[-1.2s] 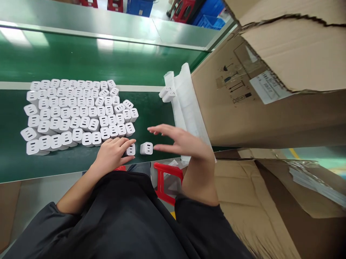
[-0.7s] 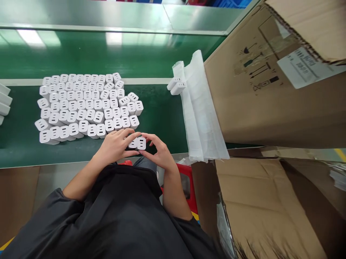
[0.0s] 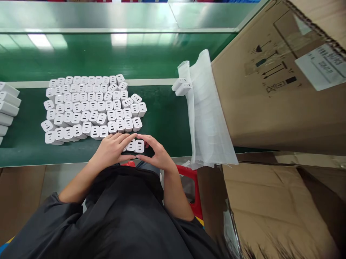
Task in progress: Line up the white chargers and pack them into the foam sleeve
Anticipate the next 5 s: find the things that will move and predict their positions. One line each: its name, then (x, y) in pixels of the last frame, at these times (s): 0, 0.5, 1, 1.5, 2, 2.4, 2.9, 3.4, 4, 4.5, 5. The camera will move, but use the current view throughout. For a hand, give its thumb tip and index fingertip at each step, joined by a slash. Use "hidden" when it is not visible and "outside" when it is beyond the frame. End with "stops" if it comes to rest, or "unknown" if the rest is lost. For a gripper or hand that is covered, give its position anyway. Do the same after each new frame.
white charger: (137, 124) (137, 122) (151, 126) (158, 137) (154, 144) (151, 145) stops
white charger: (129, 124) (129, 124) (142, 126) (149, 133) (152, 133) (152, 131) (152, 131) (155, 124) (165, 127) (164, 134) (164, 133)
right hand: (138, 155)/(138, 136) (133, 128)/(125, 124) (146, 132)/(139, 125) (155, 143)/(147, 127) (148, 151)/(156, 128) (150, 152)/(154, 134) (156, 149)/(159, 133) (157, 127)/(153, 120) (168, 129)/(161, 124) (169, 136)/(159, 125) (163, 142)/(155, 125)

